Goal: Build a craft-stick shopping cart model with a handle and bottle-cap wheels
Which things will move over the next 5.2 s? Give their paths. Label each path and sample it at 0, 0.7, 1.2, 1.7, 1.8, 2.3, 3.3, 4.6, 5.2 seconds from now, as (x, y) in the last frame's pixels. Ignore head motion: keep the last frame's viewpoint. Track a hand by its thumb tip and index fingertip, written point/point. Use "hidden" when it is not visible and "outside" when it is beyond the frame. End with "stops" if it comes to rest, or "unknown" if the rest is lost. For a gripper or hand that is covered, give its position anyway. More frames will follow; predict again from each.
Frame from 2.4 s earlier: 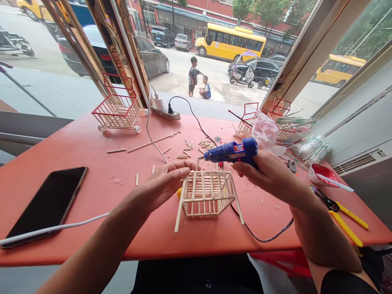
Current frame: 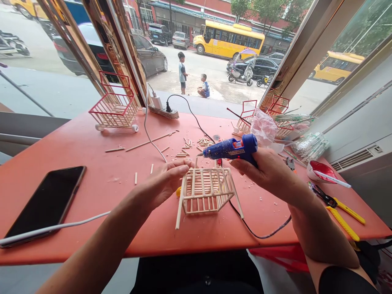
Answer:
blue hot glue gun: (236, 148) (235, 150) (254, 149) stops
right hand: (227, 159)/(228, 164) (227, 160)/(231, 166) (247, 157)/(263, 172) (247, 161)/(263, 175) (247, 161)/(264, 175) (247, 160)/(266, 173) (246, 161)/(264, 174) stops

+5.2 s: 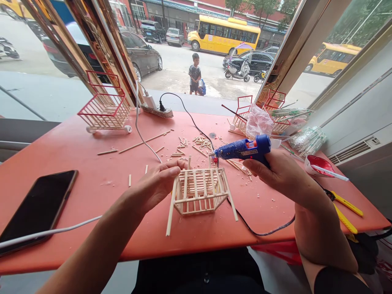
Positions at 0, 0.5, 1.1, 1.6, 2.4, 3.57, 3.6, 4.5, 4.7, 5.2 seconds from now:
blue hot glue gun: (248, 149) (251, 149) (242, 152) (254, 150) (248, 151) (230, 154) (230, 154) (227, 153) stops
right hand: (239, 158)/(259, 172) (243, 156)/(261, 170) (237, 162)/(248, 176) (246, 160)/(257, 175) (243, 160)/(248, 175) (226, 161)/(234, 173) (226, 161)/(234, 173) (224, 160)/(237, 171) stops

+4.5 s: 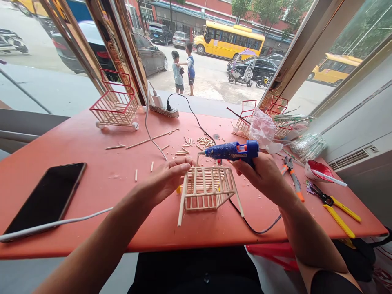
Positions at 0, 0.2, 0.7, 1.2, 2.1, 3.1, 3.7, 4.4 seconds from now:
blue hot glue gun: (237, 151) (237, 151) (236, 153) (237, 151) (279, 153) (289, 177) (295, 181) (295, 181)
stick axle with blue and white bottle-cap wheels: (233, 163) (233, 163) (233, 163) (233, 163) (233, 163) (233, 163) (233, 163) (227, 136)
right hand: (231, 159)/(242, 171) (231, 159)/(242, 171) (230, 161)/(242, 172) (231, 159)/(240, 170) (274, 164)/(275, 155) (290, 183)/(296, 176) (260, 176)/(261, 163) (254, 145)/(244, 141)

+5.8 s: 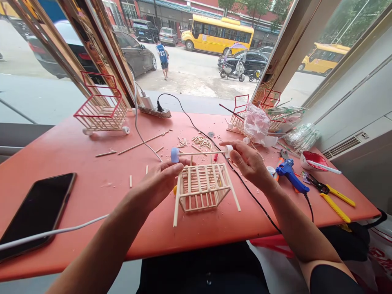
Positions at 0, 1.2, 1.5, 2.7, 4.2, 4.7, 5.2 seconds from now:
left hand: (187, 163)/(195, 165) (187, 164)/(194, 166) (186, 164)/(193, 166) (174, 155)/(187, 155) (170, 148)/(179, 155) (171, 150)/(180, 157) (171, 150)/(177, 159)
right hand: (229, 151)/(219, 145) (228, 152)/(220, 147) (228, 152)/(220, 148) (227, 152)/(221, 148) (226, 151)/(218, 147) (226, 150)/(220, 151) (228, 149)/(221, 154)

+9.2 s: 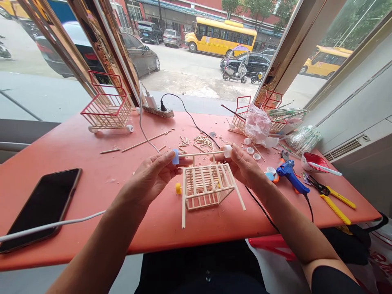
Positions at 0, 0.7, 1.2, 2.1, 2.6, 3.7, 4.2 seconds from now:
right hand: (231, 148)/(222, 152) (232, 149)/(223, 153) (232, 149)/(221, 152) (232, 149)/(215, 152) (235, 149)/(216, 157) (231, 141)/(219, 151) (232, 146)/(221, 152)

